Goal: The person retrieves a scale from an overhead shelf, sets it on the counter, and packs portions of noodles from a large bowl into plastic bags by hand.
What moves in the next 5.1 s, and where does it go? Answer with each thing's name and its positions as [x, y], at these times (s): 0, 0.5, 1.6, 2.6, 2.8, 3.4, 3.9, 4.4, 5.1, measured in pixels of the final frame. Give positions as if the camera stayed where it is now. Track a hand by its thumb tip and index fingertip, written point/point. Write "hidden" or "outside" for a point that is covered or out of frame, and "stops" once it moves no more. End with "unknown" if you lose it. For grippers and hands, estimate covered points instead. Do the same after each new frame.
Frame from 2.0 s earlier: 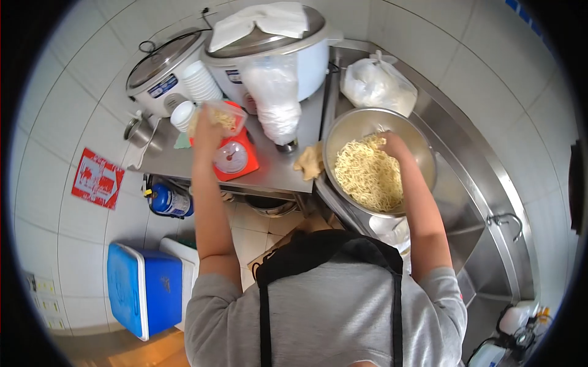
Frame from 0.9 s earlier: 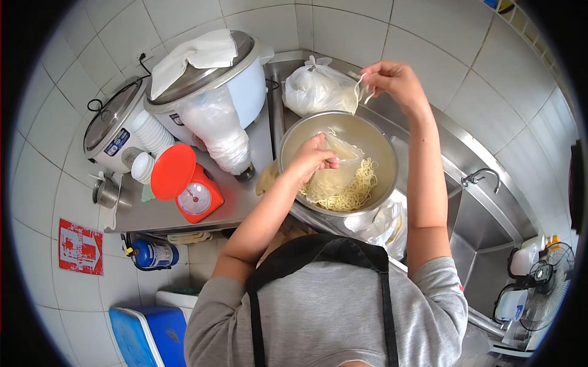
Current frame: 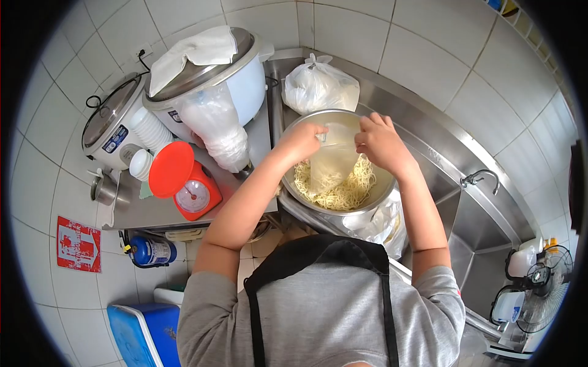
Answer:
clear plastic portion bag: [333, 163] [331, 166] [325, 178] [352, 149] [351, 163] [386, 169] [419, 224] [447, 189] [444, 251]
left hand: [307, 142]/[325, 131] [318, 144]/[336, 133] [348, 161]/[350, 141] [324, 115]/[335, 122] [317, 129]/[327, 137] [379, 152]/[376, 147] [416, 214]/[415, 207] [451, 180]/[441, 180] [442, 233]/[441, 224]
right hand: [362, 151]/[362, 146] [322, 157]/[335, 129] [301, 154]/[313, 146] [349, 164]/[376, 147] [340, 189]/[379, 170] [366, 184]/[385, 152] [450, 234]/[458, 230] [428, 192]/[427, 192] [457, 245]/[460, 226]

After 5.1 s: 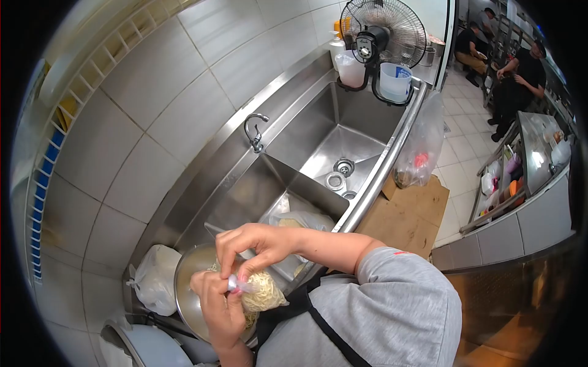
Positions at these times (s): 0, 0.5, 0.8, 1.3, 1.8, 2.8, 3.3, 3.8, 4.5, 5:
clear plastic portion bag: [257, 290] [216, 285] [214, 301] [220, 272] [256, 247] hidden hidden hidden hidden hidden
clear plastic portion bag: hidden hidden hidden hidden hidden outside outside [170, 313] [160, 323] [156, 322]
handful of yellow noodles: hidden hidden hidden hidden hidden hidden hidden hidden [181, 290] [204, 294]
left hand: [241, 288]/[232, 287] [205, 284]/[199, 283] [198, 289]/[188, 289] [216, 258]/[208, 257] [233, 262]/[226, 254] outside outside [182, 334]/[179, 331] [168, 340]/[156, 334] [168, 339]/[155, 335]
right hand: [246, 287]/[228, 278] [210, 299]/[210, 286] [197, 291]/[194, 283] [196, 259]/[199, 257] [255, 246]/[255, 240] [227, 214]/[228, 210] [169, 339]/[132, 334] [177, 293]/[176, 289] [186, 291]/[174, 293] [208, 299]/[195, 293]

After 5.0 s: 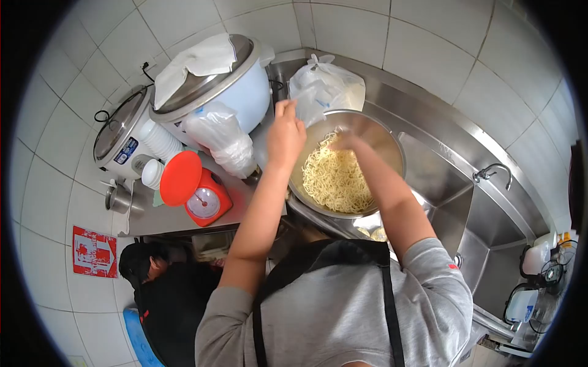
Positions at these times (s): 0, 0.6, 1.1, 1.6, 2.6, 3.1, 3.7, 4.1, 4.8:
clear plastic portion bag: [314, 103] [321, 112] [338, 133] [329, 146] [341, 140] [340, 135] [331, 140] [327, 135] [311, 152]
handful of yellow noodles: [334, 144] [357, 139] [366, 136] [348, 161] hidden hidden hidden hidden hidden
left hand: [296, 119]/[294, 102] [305, 133]/[308, 118] [332, 159]/[332, 149] [340, 169]/[343, 148] [336, 139]/[329, 118] [329, 135]/[339, 111] [324, 141]/[324, 121] [323, 119]/[320, 98] [304, 152]/[302, 136]
right hand: [332, 150]/[332, 134] [359, 137]/[350, 122] [370, 136]/[366, 122] [343, 160]/[341, 148] [349, 142]/[350, 113] [351, 113]/[345, 102] [352, 104]/[347, 106] [339, 143]/[345, 139] [365, 129]/[360, 119]

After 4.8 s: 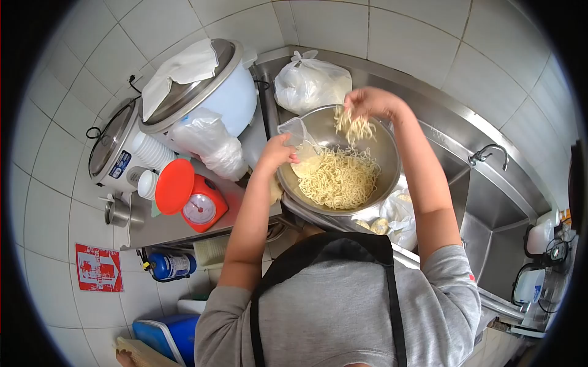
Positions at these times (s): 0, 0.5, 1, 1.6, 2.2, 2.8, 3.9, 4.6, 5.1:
clear plastic portion bag: [300, 149] [319, 155] [314, 150] [307, 150] [312, 143] [325, 154] [314, 146] [140, 175] [165, 179]
handful of yellow noodles: [354, 124] [313, 119] hidden hidden hidden hidden hidden hidden hidden
handful of yellow noodles: hidden hidden hidden [334, 165] [354, 95] [330, 140] hidden hidden hidden
left hand: [293, 150]/[290, 133] [312, 133]/[307, 113] [311, 142]/[304, 117] [300, 144]/[292, 128] [308, 134]/[303, 114] [321, 144]/[317, 121] [297, 147]/[300, 122] [115, 166]/[118, 150] [155, 185]/[152, 163]
right hand: [351, 120]/[346, 111] [316, 114]/[315, 107] [334, 142]/[325, 123] [334, 172]/[329, 156] [353, 89]/[344, 79] [340, 135]/[330, 126] [350, 116]/[349, 109] [353, 131]/[354, 125] [344, 138]/[345, 131]

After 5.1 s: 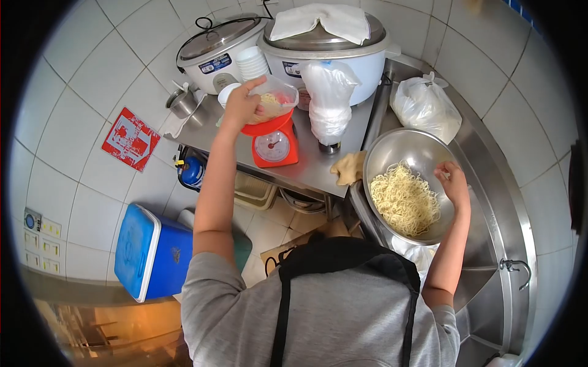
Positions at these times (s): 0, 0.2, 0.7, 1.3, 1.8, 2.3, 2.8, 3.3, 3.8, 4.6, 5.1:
clear plastic portion bag: [269, 101] [278, 108] [275, 107] [335, 105] [419, 190] [425, 196] [433, 199] [422, 188] [410, 200] [437, 192] [411, 179]
left hand: [256, 99]/[265, 79] [269, 105]/[274, 90] [276, 112]/[277, 101] [316, 77]/[340, 52] [397, 176]/[397, 171] [422, 183]/[422, 175] [404, 131]/[399, 126] [430, 197]/[434, 179] [436, 186]/[442, 175] [447, 157]/[451, 166] [430, 164]/[433, 157]
right hand: [437, 173]/[441, 168] [433, 172]/[437, 166] [428, 169]/[432, 162] [388, 141]/[381, 117] [442, 197]/[447, 194] [435, 191]/[448, 177] [437, 172]/[440, 173] [422, 167]/[428, 165] [419, 161]/[429, 166] [437, 185]/[468, 192] [435, 181]/[438, 160]

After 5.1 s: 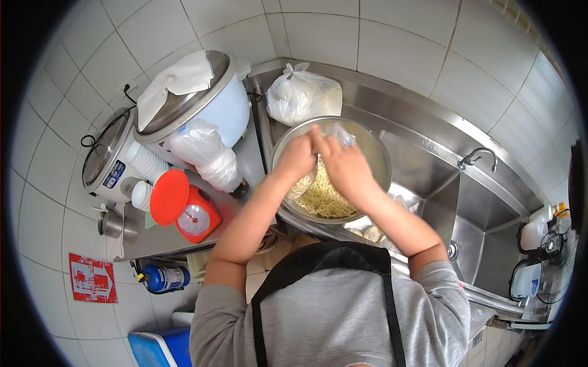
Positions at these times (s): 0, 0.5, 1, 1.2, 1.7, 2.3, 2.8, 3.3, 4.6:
clear plastic portion bag: [308, 174] [376, 194] [342, 131] [351, 163] [370, 190] [367, 182] [427, 205] [421, 211] hidden
left hand: [319, 148]/[317, 140] [385, 142]/[385, 151] [338, 125]/[333, 126] [348, 147]/[347, 143] [372, 173]/[372, 162] [371, 145]/[369, 141] [432, 190]/[429, 183] [421, 200]/[427, 190] [207, 169]/[201, 161]
right hand: [328, 161]/[317, 143] [370, 127]/[380, 121] [336, 138]/[334, 140] [351, 149]/[355, 159] [376, 176]/[381, 155] [368, 161]/[380, 149] [437, 174]/[438, 179] [425, 202]/[429, 202] [427, 144]/[425, 144]

